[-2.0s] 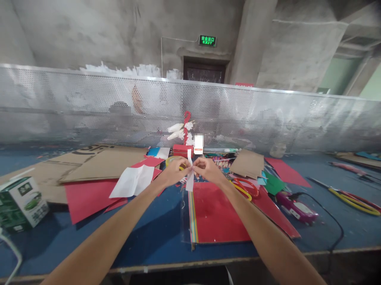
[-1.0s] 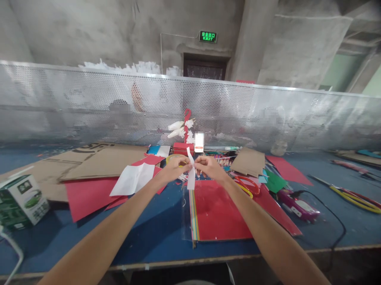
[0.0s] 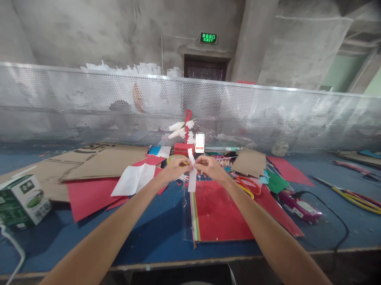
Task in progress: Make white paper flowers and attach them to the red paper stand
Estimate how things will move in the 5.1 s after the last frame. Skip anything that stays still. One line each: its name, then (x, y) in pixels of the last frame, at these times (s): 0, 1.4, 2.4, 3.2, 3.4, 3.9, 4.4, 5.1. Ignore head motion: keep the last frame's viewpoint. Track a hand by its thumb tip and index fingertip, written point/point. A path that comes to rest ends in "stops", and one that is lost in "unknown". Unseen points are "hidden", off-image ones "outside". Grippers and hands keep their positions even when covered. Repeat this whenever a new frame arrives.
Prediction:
white paper strip: (193, 170) (192, 165) (190, 171) (189, 164) (177, 159) (171, 153) (183, 162) (187, 168)
white paper strip: hidden hidden hidden hidden (195, 166) (215, 158) (224, 192) (224, 192)
left hand: (193, 167)/(191, 170) (191, 168)/(190, 169) (193, 167)/(191, 169) (181, 166)/(185, 165) (172, 161)/(173, 160) (175, 151)/(174, 154) (186, 159)/(183, 161) (191, 168)/(191, 163)
right hand: (194, 166)/(196, 167) (192, 168)/(194, 168) (192, 169)/(195, 169) (196, 169)/(196, 167) (204, 165)/(203, 163) (211, 152)/(211, 153) (202, 171)/(203, 165) (191, 170)/(193, 170)

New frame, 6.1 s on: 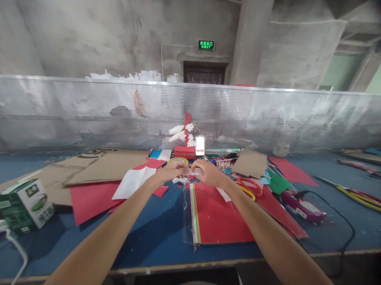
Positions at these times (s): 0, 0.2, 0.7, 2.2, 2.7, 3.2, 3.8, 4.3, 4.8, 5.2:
left hand: (191, 172)/(189, 174) (192, 174)/(190, 176) (192, 177)/(191, 178) (190, 170)/(192, 170) (191, 167)/(193, 166) (188, 167)/(191, 164) (188, 171)/(190, 169) (187, 173)/(192, 170) (187, 174)/(191, 173) (187, 175)/(190, 175)
right hand: (197, 175)/(193, 173) (193, 173)/(193, 173) (195, 167)/(195, 168) (196, 175)/(191, 164) (193, 169)/(192, 166) (191, 174)/(191, 174) (192, 176)/(192, 175) (193, 176)/(193, 177) (194, 177)/(194, 178) (195, 179)/(195, 180)

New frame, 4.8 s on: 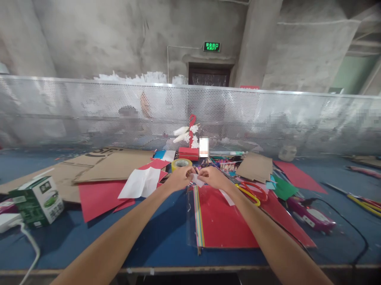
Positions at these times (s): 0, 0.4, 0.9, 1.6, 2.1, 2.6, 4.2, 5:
white paper strip: (196, 180) (196, 180) (197, 186) (197, 188) (197, 191) (197, 192) (193, 192) (193, 192)
white paper sheet pieces: hidden hidden (212, 163) (212, 163) (212, 163) (210, 167) (193, 157) (199, 154)
left hand: (191, 175)/(195, 175) (191, 177)/(194, 177) (190, 182)/(193, 183) (191, 184)/(194, 186) (192, 186)/(193, 188) (192, 187)/(193, 188) unknown
right hand: (198, 178)/(198, 180) (199, 181)/(199, 182) (201, 185)/(200, 185) (202, 186)/(200, 186) (213, 177)/(212, 178) (218, 159)/(220, 156) (193, 154)/(191, 151) (196, 139)/(194, 141)

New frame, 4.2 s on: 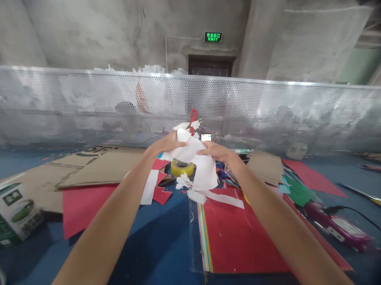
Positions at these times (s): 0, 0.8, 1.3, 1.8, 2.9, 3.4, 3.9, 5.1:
white paper strip: (197, 196) (197, 196) (197, 196) (197, 196) (197, 196) (197, 196) (197, 196) (199, 174)
white paper sheet pieces: (195, 157) (203, 153) (191, 150) (189, 144) (182, 145) (177, 149) (171, 153) (171, 153)
right hand: (195, 153)/(193, 149) (199, 136)/(196, 138) (199, 151)/(198, 149) (194, 138)/(196, 139) (194, 147)/(193, 143) (196, 143)/(194, 141) (192, 159)/(191, 158) (205, 170)/(205, 171)

